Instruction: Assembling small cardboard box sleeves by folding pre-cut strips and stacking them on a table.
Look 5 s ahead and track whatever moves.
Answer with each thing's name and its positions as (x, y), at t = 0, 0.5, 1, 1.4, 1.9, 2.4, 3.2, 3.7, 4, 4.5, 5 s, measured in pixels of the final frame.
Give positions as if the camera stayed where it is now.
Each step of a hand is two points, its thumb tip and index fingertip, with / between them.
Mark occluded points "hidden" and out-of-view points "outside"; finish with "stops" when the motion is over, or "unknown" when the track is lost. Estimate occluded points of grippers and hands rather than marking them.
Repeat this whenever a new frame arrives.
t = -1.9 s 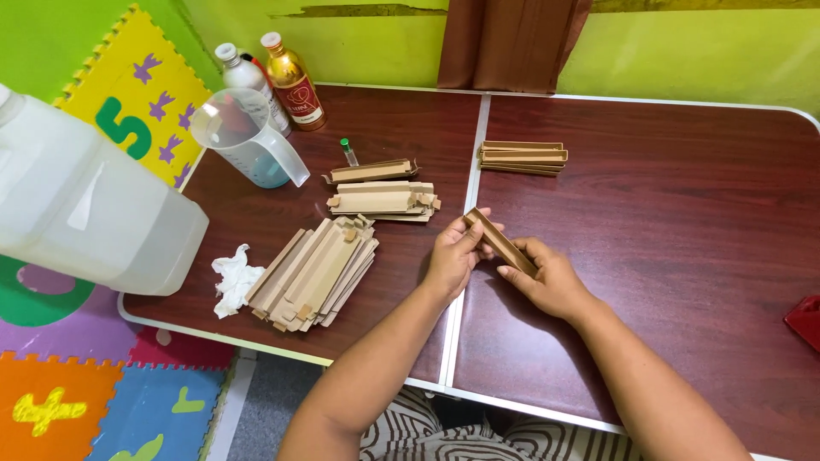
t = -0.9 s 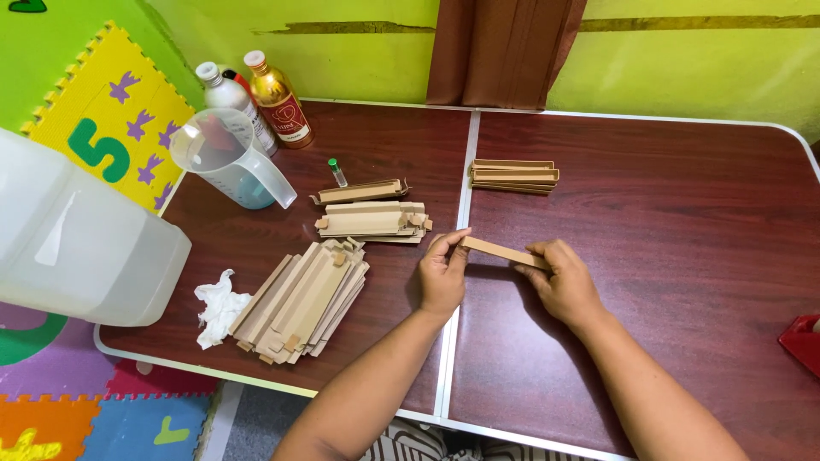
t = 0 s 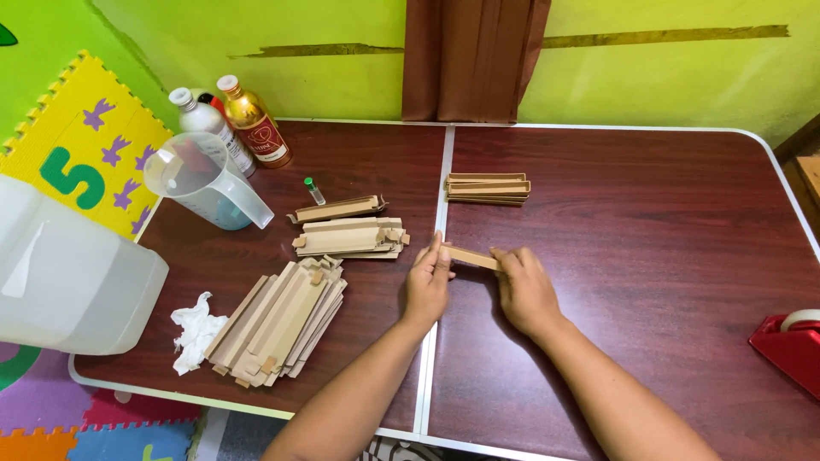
left hand: (444, 255)/(440, 232) (422, 246)/(420, 227) (432, 250)/(433, 235) (436, 250)/(439, 237) (438, 245)/(443, 235) (439, 242)/(445, 238) (435, 246)/(445, 229) (438, 251)/(445, 233) (427, 249)/(433, 230) (439, 256)/(440, 235) (438, 254)/(441, 235)
right hand: (499, 272)/(493, 256) (486, 279)/(494, 249) (505, 270)/(519, 244) (512, 265)/(529, 239) (519, 258)/(525, 243) (497, 265)/(502, 243) (497, 266)/(498, 248) (500, 266)/(504, 244) (508, 266)/(514, 244) (515, 260)/(520, 240) (516, 259)/(522, 237)

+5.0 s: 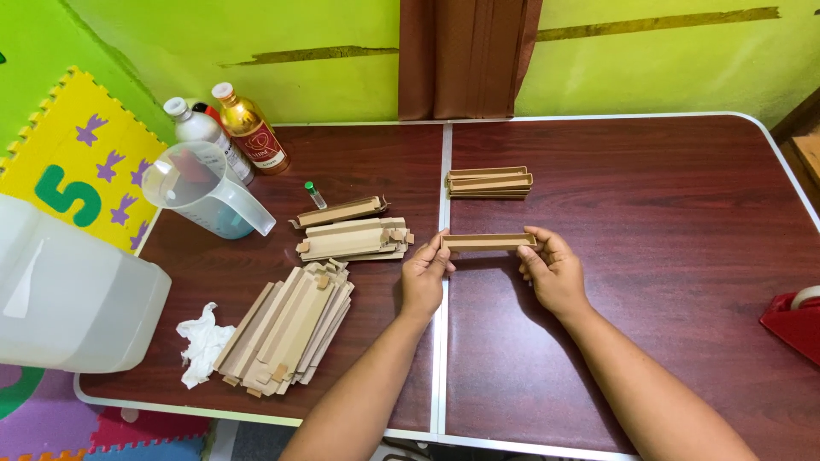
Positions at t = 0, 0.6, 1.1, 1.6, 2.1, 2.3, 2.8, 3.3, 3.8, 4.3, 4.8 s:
folded brown cardboard sleeve: (488, 241) (485, 245) (486, 246) (488, 228) (486, 209) stops
left hand: (445, 249)/(446, 230) (439, 249)/(442, 232) (443, 250)/(440, 229) (452, 254)/(445, 240) (457, 257)/(455, 245) (456, 259)/(456, 246) (457, 257)/(458, 247) stops
right hand: (523, 250)/(528, 227) (519, 254)/(521, 235) (520, 256)/(523, 239) (523, 238)/(527, 223) (517, 222)/(530, 195) (514, 226)/(518, 222) (495, 235)/(496, 221) (498, 234)/(497, 215) stops

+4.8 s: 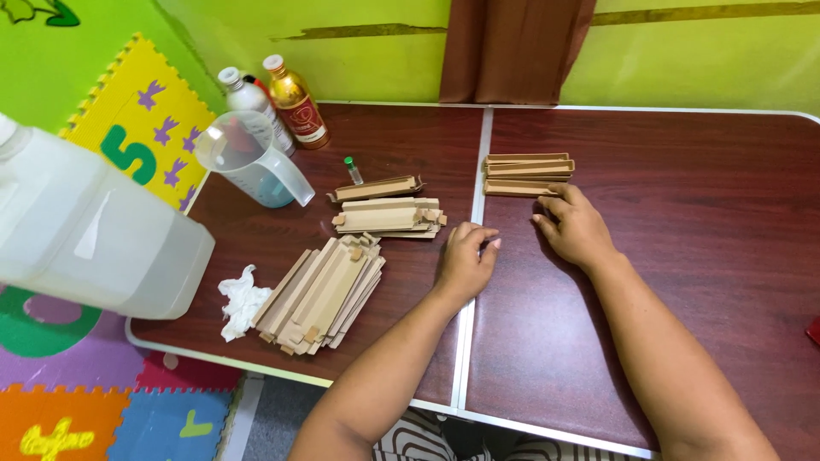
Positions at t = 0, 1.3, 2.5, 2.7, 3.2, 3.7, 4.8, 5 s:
pre-cut creased cardboard strip: (387, 218) (393, 213) (399, 211) (398, 213) (405, 202) (504, 221) (528, 204) (523, 203)
left hand: (497, 242)/(498, 235) (421, 220)/(431, 218) (439, 225)/(437, 217) (430, 220)/(435, 217) (429, 221)/(444, 224) (531, 279)/(540, 275) (509, 201)/(509, 207) (507, 210)/(507, 205)
right hand: (537, 221)/(540, 202) (538, 218)/(538, 203) (539, 218)/(538, 204) (539, 218)/(540, 204) (537, 205)/(536, 199) (553, 204)/(507, 203) (535, 220)/(535, 211) (538, 214)/(535, 211)

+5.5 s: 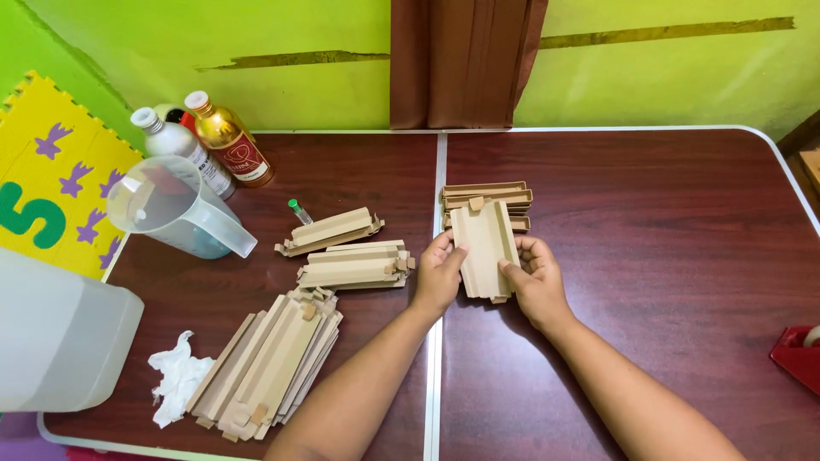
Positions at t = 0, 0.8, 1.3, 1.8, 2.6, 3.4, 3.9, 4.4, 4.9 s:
pre-cut creased cardboard strip: (486, 248) (492, 255) (489, 261) (490, 257) (476, 268) (491, 253) (488, 255) (478, 242) (455, 235)
left hand: (466, 244)/(469, 227) (465, 240)/(468, 238) (478, 247)/(475, 238) (471, 244)/(471, 242) (452, 233)/(451, 222) (479, 249)/(464, 225) (462, 248)/(465, 226) (449, 242)/(449, 226) (428, 233)/(425, 220)
right hand: (503, 260)/(508, 242) (504, 271)/(517, 260) (503, 274)/(515, 262) (500, 263)/(504, 248) (494, 274)/(493, 255) (502, 264)/(506, 244) (519, 251)/(514, 248) (499, 260)/(503, 246) (490, 276)/(494, 270)

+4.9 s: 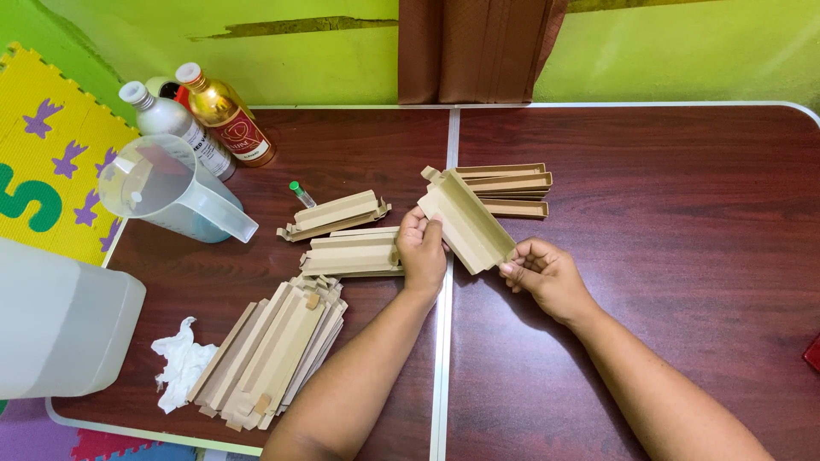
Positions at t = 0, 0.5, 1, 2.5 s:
pre-cut creased cardboard strip: (466, 223) (464, 219) (495, 252) (508, 263)
left hand: (438, 220)/(435, 206) (434, 217)/(430, 206) (475, 236)/(479, 218) (504, 244)/(498, 241)
right hand: (503, 267)/(507, 260) (507, 256)/(517, 272) (527, 248)/(520, 230) (507, 252)/(505, 237)

